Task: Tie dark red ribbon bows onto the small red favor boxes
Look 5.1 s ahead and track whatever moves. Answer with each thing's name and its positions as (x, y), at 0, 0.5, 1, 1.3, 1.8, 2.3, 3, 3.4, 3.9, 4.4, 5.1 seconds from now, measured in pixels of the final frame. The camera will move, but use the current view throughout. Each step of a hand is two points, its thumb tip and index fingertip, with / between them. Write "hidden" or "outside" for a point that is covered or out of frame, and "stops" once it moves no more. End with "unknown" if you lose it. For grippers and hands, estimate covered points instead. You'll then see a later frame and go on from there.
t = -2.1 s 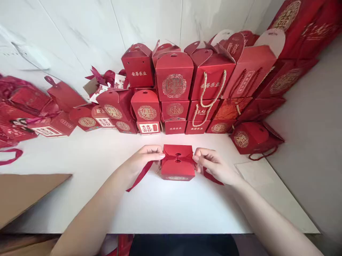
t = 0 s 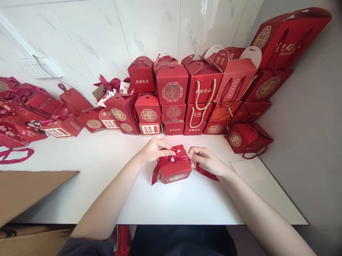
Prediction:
dark red satin ribbon: (174, 156) (173, 154) (175, 151) (174, 150) (171, 152) (173, 152) (173, 150) (173, 152) (168, 154) (168, 152) (174, 152)
left hand: (176, 153)/(176, 157) (176, 150)/(174, 155) (176, 156)/(177, 151) (176, 156)/(177, 147) (176, 158)/(176, 151) (176, 153)/(176, 155) (173, 148)/(170, 149) (173, 147)/(169, 150) (173, 146)/(169, 149) (176, 158)/(171, 151) (170, 151)/(173, 154)
right hand: (189, 154)/(192, 162) (190, 154)/(192, 162) (181, 149)/(177, 152) (180, 148)/(175, 150) (177, 154)/(169, 151) (178, 149)/(178, 147) (179, 145)/(179, 148) (175, 150)/(176, 151) (178, 156)/(174, 158) (179, 154)/(174, 157) (179, 152)/(179, 154)

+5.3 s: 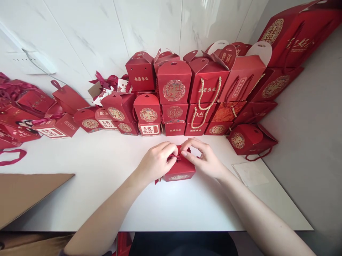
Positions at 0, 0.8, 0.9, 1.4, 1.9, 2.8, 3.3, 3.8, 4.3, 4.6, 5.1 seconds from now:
dark red satin ribbon: (176, 156) (177, 159) (176, 159) (178, 161) (179, 160) (184, 155) (177, 157) (177, 158) (181, 161) stops
left hand: (172, 155)/(174, 159) (174, 160)/(173, 154) (173, 161)/(168, 159) (174, 160)/(171, 161) (167, 163)/(162, 167) (172, 161)/(180, 163) (170, 156)/(170, 156) (173, 150)/(169, 154) (177, 159)/(172, 165) (177, 155)/(168, 163) (176, 152)/(163, 161)
right hand: (182, 153)/(183, 155) (180, 156)/(177, 159) (180, 157)/(177, 159) (180, 156)/(180, 161) (187, 154)/(191, 160) (193, 142)/(189, 147) (189, 151)/(187, 153) (189, 160)/(194, 162) (189, 165)/(191, 167) (191, 152)/(196, 162) (190, 156)/(196, 163)

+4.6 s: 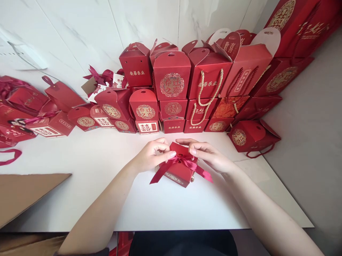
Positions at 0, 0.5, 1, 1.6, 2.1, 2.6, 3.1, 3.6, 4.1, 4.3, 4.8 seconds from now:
small red favor box: (179, 165) (178, 165) (178, 164) (178, 162) (178, 159) (180, 159) (185, 163) (186, 163) (187, 165) stops
dark red satin ribbon: (180, 160) (178, 160) (179, 162) (178, 155) (179, 154) (180, 154) (186, 156) (188, 158) (189, 159) stops
left hand: (175, 154)/(166, 162) (174, 151)/(161, 161) (173, 152)/(162, 158) (172, 148)/(159, 156) (168, 151)/(159, 156) (170, 171)/(167, 180) (166, 166)/(163, 173) (164, 167)/(158, 165) (186, 159)/(188, 158) stops
right hand: (190, 151)/(195, 162) (189, 155)/(195, 162) (189, 154)/(194, 163) (193, 147)/(199, 155) (196, 140)/(200, 146) (193, 153)/(199, 158) (196, 145)/(205, 153) (195, 145)/(199, 159) (193, 154)/(196, 163) (195, 158)/(198, 162) (196, 147)/(201, 156)

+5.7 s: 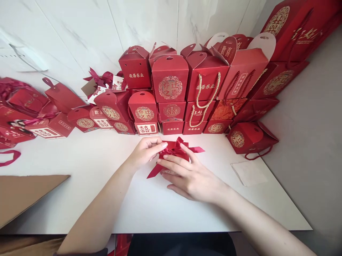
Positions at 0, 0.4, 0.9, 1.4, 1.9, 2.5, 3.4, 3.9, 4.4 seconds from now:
small red favor box: (173, 158) (169, 164) (169, 165) (169, 165) (175, 164) (176, 165) (174, 168) stops
dark red satin ribbon: (173, 151) (174, 155) (172, 159) (170, 160) (175, 158) (173, 162) (172, 164) stops
left hand: (167, 144)/(159, 153) (170, 151)/(153, 153) (164, 157)/(160, 165) (165, 152)/(153, 164) (168, 152)/(159, 165) (168, 152)/(159, 163) (170, 172)/(164, 166) stops
right hand: (171, 186)/(163, 179) (185, 180)/(179, 182) (192, 154)/(199, 165) (189, 173)/(195, 180) (196, 146)/(193, 147) (176, 159)/(175, 161) (185, 156)/(191, 165) (186, 157)/(187, 165) (196, 166)/(205, 177)

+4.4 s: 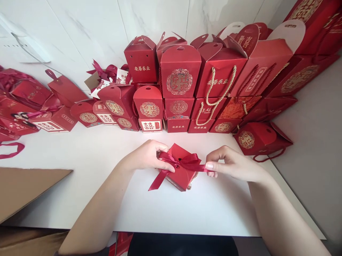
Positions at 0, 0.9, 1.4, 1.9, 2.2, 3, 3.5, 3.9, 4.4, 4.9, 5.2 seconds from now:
small red favor box: (181, 167) (181, 171) (179, 170) (180, 167) (180, 165) (180, 165) (181, 164) (183, 164) (182, 162) (181, 163) (180, 159)
dark red satin ribbon: (180, 164) (180, 166) (178, 164) (180, 160) (179, 158) (181, 158) (182, 159) (183, 159) (181, 156) (179, 157) (179, 152)
left hand: (176, 173)/(167, 165) (176, 176)/(171, 168) (176, 157)/(158, 160) (174, 154)/(157, 157) (173, 152)/(155, 154) (177, 155)/(177, 150) (179, 158)/(178, 159) (179, 158)/(178, 159) (172, 150)/(172, 148) (173, 146)/(170, 145) (171, 141)/(167, 140)
right hand: (204, 167)/(213, 178) (205, 151)/(202, 154) (196, 159)/(201, 171) (196, 156)/(202, 166) (197, 155)/(207, 164) (203, 149)/(202, 149) (193, 163)/(209, 173) (197, 167)/(210, 181) (206, 166)/(204, 172) (201, 165)/(206, 174) (206, 151)/(211, 161)

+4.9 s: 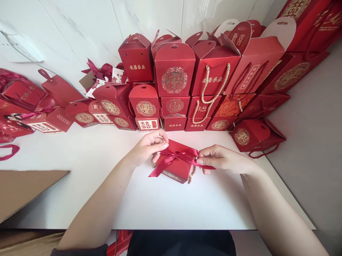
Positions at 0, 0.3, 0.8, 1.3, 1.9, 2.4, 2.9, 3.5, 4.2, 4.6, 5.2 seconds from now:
small red favor box: (177, 161) (176, 157) (175, 155) (173, 158) (176, 160) (176, 161) (176, 160) (176, 159) (177, 159) (178, 160) (179, 157)
dark red satin ribbon: (175, 156) (175, 151) (174, 150) (176, 150) (176, 153) (177, 154) (177, 154) (176, 154) (176, 154) (177, 155) (178, 149)
left hand: (169, 145)/(166, 144) (167, 140)/(163, 139) (170, 143)/(169, 143) (175, 153)/(171, 148) (178, 161)/(175, 148) (177, 165)/(175, 149) (176, 165)/(172, 148) (177, 164)/(173, 149) (170, 143)/(171, 145) (171, 146)/(171, 147) (169, 143)/(169, 143)
right hand: (197, 162)/(202, 172) (202, 149)/(207, 159) (176, 180)/(163, 171) (186, 185)/(174, 186) (197, 141)/(191, 138) (192, 149)/(198, 161) (192, 148)/(198, 160) (193, 144)/(193, 148) (188, 157)/(193, 163) (192, 155)/(198, 164) (197, 149)/(202, 158)

